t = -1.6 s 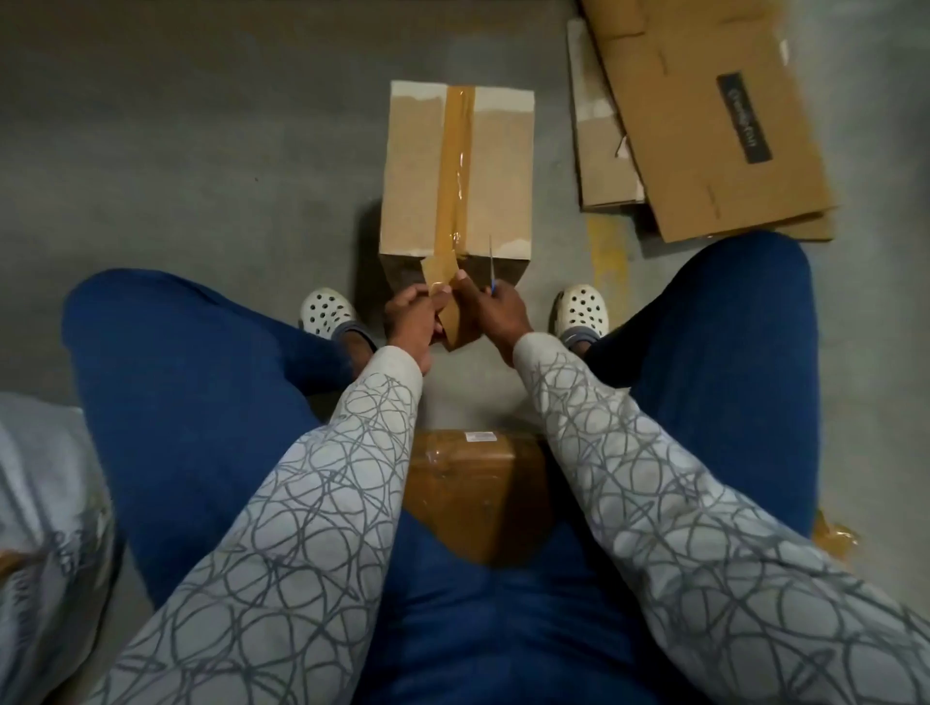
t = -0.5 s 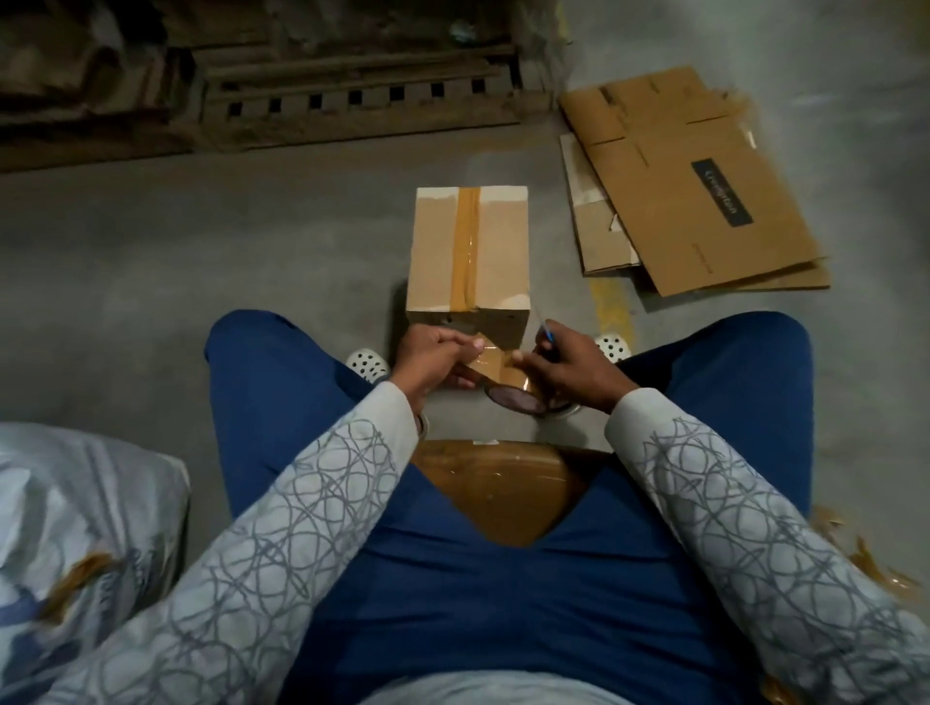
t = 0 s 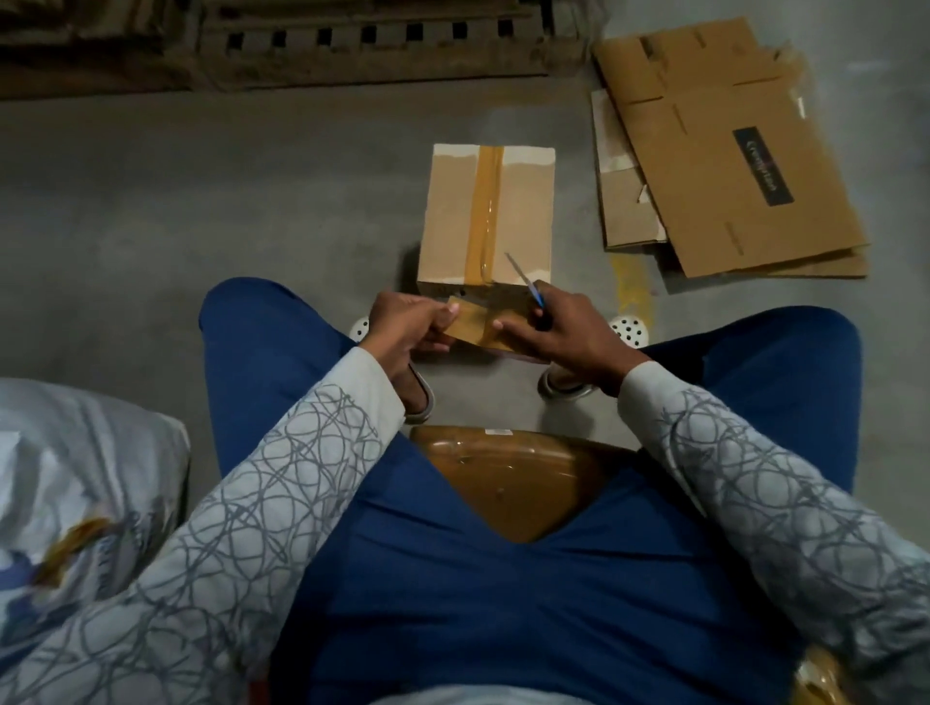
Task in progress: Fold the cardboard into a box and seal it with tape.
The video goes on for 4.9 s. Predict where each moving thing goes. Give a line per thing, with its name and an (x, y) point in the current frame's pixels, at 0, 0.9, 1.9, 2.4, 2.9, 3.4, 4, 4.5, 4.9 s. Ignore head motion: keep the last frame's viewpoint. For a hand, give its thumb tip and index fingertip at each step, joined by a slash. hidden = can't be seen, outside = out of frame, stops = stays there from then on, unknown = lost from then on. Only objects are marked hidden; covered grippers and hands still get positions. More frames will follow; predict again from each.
roll of brown packing tape: (516, 334) (549, 280) (542, 282) (541, 281) (579, 278) (564, 283) (564, 283) (564, 280) (574, 280)
blue-handled cutter blade: (529, 285) (529, 240) (526, 244) (521, 242) (547, 247) (541, 259) (553, 241) (547, 242) (569, 235)
left hand: (458, 307)/(450, 311) (427, 265)/(417, 267) (423, 272)/(417, 276) (422, 274)/(414, 285) (425, 274)/(417, 286) (421, 274)/(414, 291) (473, 294)/(475, 261) (483, 292)/(505, 267) (532, 279)/(546, 270)
right hand: (497, 323)/(511, 311) (525, 265)/(552, 253) (514, 268)/(548, 259) (517, 267)/(542, 256) (537, 256)/(574, 257) (543, 265)/(565, 266) (540, 253)/(572, 257) (543, 251)/(568, 254) (564, 245)/(582, 247)

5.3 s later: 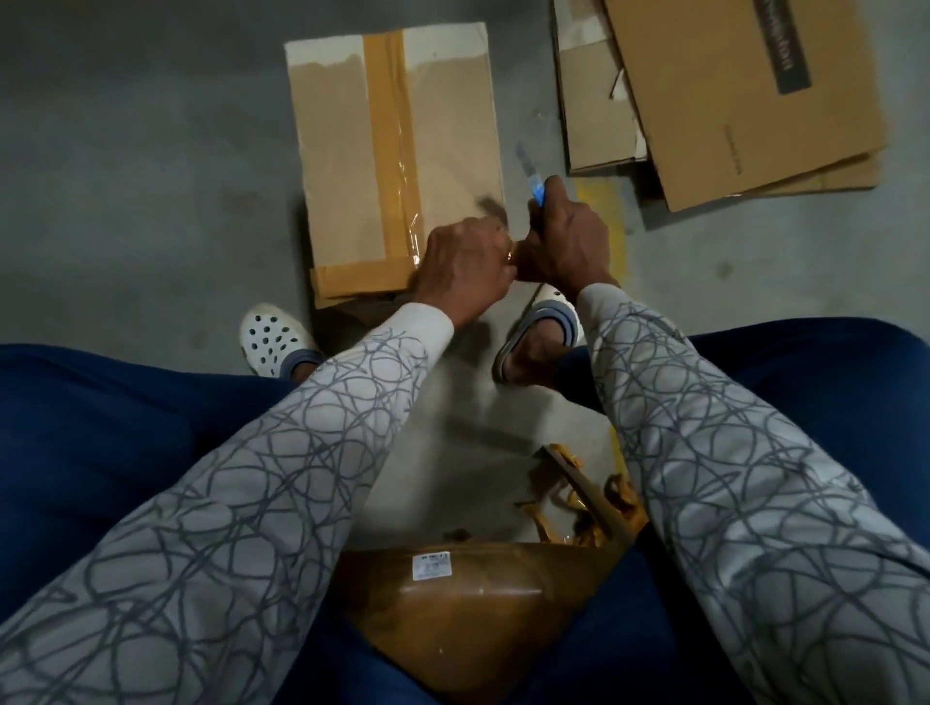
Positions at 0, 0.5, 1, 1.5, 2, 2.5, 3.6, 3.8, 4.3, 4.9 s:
taped cardboard box: (398, 163) (401, 157) (394, 154) (370, 210) (353, 222) (350, 223) (343, 228) (345, 230) (352, 238) (341, 254)
roll of brown packing tape: (538, 259) (555, 254) (571, 253) (570, 233) (539, 234) (545, 226) (542, 226) (544, 226) (551, 244) (578, 228)
blue-handled cutter blade: (533, 177) (671, 163) (600, 216) (535, 264) (476, 309) (533, 304) (515, 282) (567, 300) (556, 240) (546, 233)
left hand: (510, 259)/(502, 250) (539, 255)/(544, 244) (565, 255)/(571, 247) (563, 236)/(567, 226) (523, 240)/(533, 229) (528, 239)/(539, 219) (530, 236)/(538, 220) (531, 236)/(536, 222) (542, 254)/(522, 208) (502, 261)/(489, 258)
right hand: (534, 209)/(550, 193) (654, 158)/(622, 187) (583, 318)/(530, 332) (532, 313)/(492, 328) (475, 314)/(436, 326) (568, 309)/(515, 322) (531, 289)/(524, 288) (573, 302)/(563, 307) (562, 227)/(553, 233) (546, 246)/(547, 246)

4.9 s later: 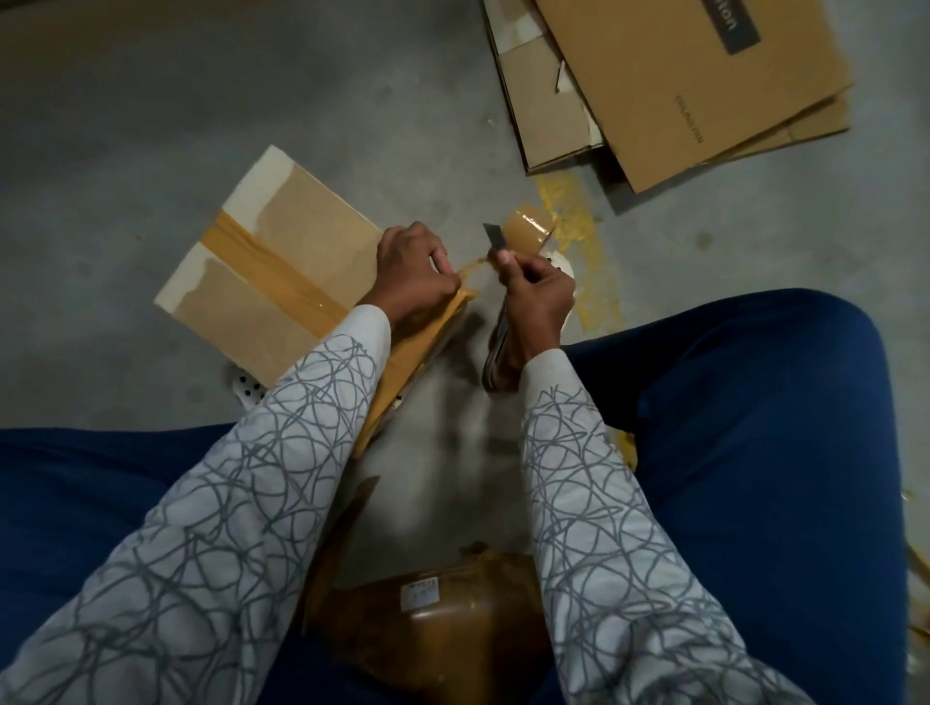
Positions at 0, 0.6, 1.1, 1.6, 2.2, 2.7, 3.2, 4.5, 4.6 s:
taped cardboard box: (308, 294) (307, 299) (315, 312) stops
roll of brown packing tape: (527, 233) (533, 249) (467, 269) (374, 458) (408, 539) (401, 552) (394, 524) (376, 541) (373, 540)
blue-handled cutter blade: (497, 243) (514, 243) (505, 258) (405, 463) (390, 492) (383, 485) (386, 481) (421, 497) (402, 495)
left hand: (460, 276)/(446, 276) (477, 292)/(463, 293) (424, 292)/(441, 301) (352, 476)/(347, 476) (371, 534)/(363, 516) (368, 526)/(353, 542) (385, 538)/(362, 498) (307, 486)/(317, 482) (298, 485)/(306, 482)
right hand: (499, 255)/(501, 255) (507, 261)/(508, 263) (502, 257)/(490, 255) (399, 462)/(388, 458) (401, 497)/(393, 517) (393, 504)/(398, 502) (389, 512)/(414, 493) (335, 564)/(400, 509) (323, 587)/(390, 506)

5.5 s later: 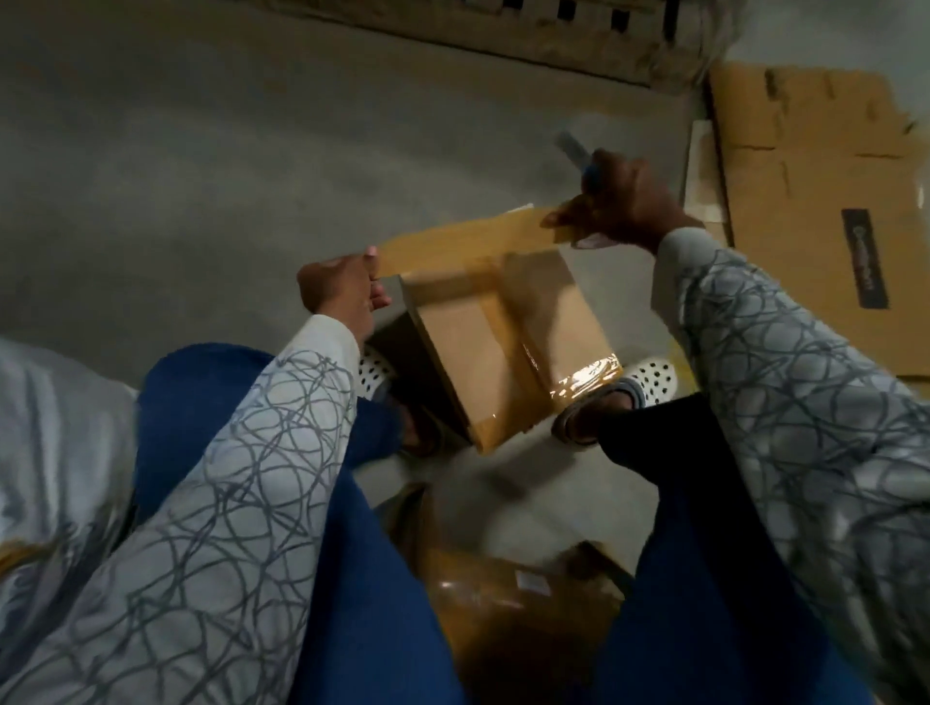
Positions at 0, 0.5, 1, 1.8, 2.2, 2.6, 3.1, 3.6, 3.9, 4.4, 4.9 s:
taped cardboard box: (506, 331) (506, 331) (506, 331) (506, 331) (506, 331) (506, 331) (506, 331) (506, 331) (525, 327) (524, 331) (531, 325)
roll of brown packing tape: (596, 224) (572, 213) (554, 205) (573, 211) (571, 211) (579, 215) (594, 223) (606, 229) (609, 221) (608, 220) (626, 212)
blue-handled cutter blade: (578, 157) (551, 160) (531, 163) (555, 171) (550, 163) (562, 160) (575, 168) (585, 177) (599, 174) (624, 167) (614, 215)
left hand: (373, 255)/(371, 264) (386, 248)/(384, 258) (388, 264)/(394, 275) (453, 230)/(453, 242) (457, 243)/(459, 250) (545, 207)/(541, 216) (543, 212)/(542, 197) (563, 218)/(556, 214) (574, 205)/(570, 216) (586, 208)/(593, 211) (610, 199)/(612, 206)

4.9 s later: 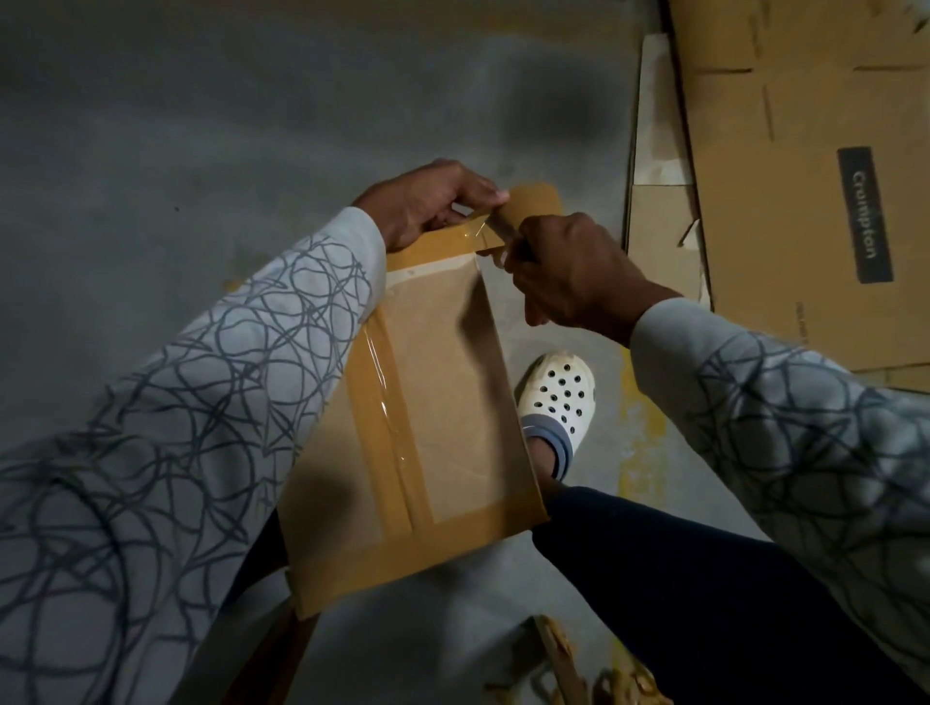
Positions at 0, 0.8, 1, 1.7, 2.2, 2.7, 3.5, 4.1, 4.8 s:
taped cardboard box: (395, 414) (393, 414) (394, 413) (389, 416) (387, 417) (390, 428) (388, 429) (374, 427) (374, 427)
roll of brown packing tape: (529, 212) (526, 215) (522, 215) (526, 200) (513, 213) (518, 213) (571, 179) (540, 187) outside
blue-handled cutter blade: (501, 230) (498, 234) (492, 239) (496, 244) hidden hidden (600, 144) (617, 137) (570, 435)
left hand: (501, 196)/(508, 204) (498, 204)/(506, 201) (503, 204)/(511, 200) (494, 197)/(505, 189) (488, 198)/(504, 194) (451, 245)/(440, 230) (476, 234)/(461, 230) (480, 177)/(475, 209) outside
right hand: (520, 259)/(521, 268) (499, 259)/(516, 266) (495, 260)/(511, 269) (491, 256)/(518, 267) (519, 188)/(521, 208) (519, 196)/(544, 195) (571, 168)/(596, 163) (554, 180)/(576, 162) outside

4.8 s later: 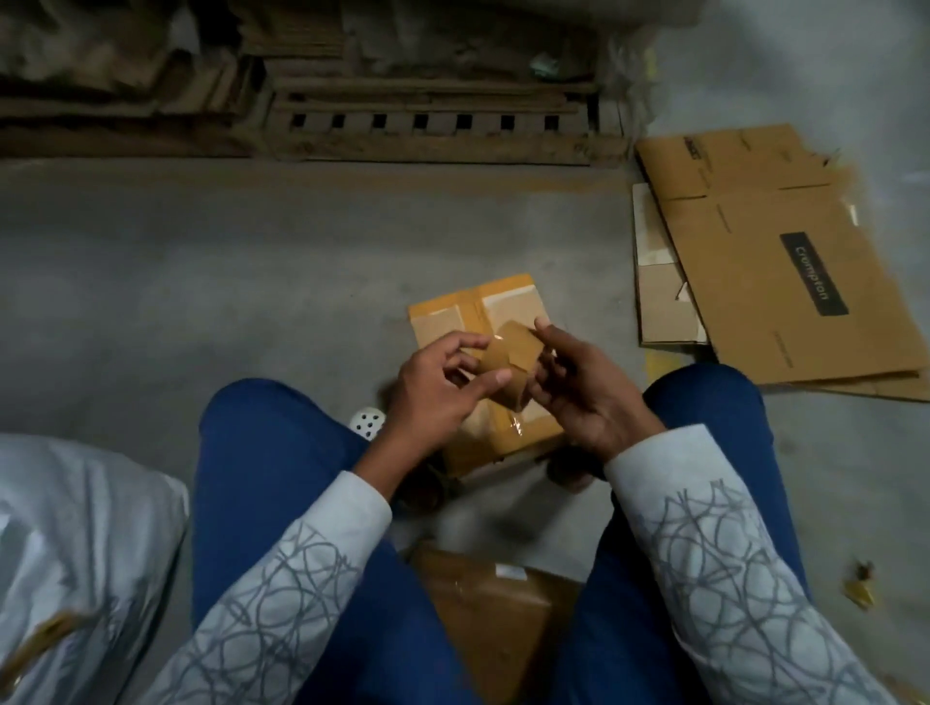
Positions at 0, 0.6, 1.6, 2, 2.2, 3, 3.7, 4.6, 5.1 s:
roll of brown packing tape: (510, 363) (518, 474) (526, 499) (520, 502) (515, 503) (534, 485) (558, 458) (686, 339) (749, 397)
blue-handled cutter blade: (588, 309) (563, 445) (559, 466) (565, 470) (563, 473) (590, 460) (518, 425) (676, 324) (717, 389)
left hand: (506, 375)/(491, 342) (519, 449)/(512, 426) (491, 440)/(496, 458) (472, 426)/(483, 443) (472, 436)/(480, 433) (465, 435)/(451, 415) (514, 432)/(499, 430) (688, 313)/(665, 271) (687, 349)/(690, 353)
right hand: (529, 326)/(528, 342) (518, 487)/(525, 453) (532, 503)/(532, 488) (536, 510)/(534, 485) (533, 521)/(530, 486) (578, 516)/(574, 490) (517, 465)/(530, 424) (670, 371)/(711, 333) (736, 415)/(759, 410)

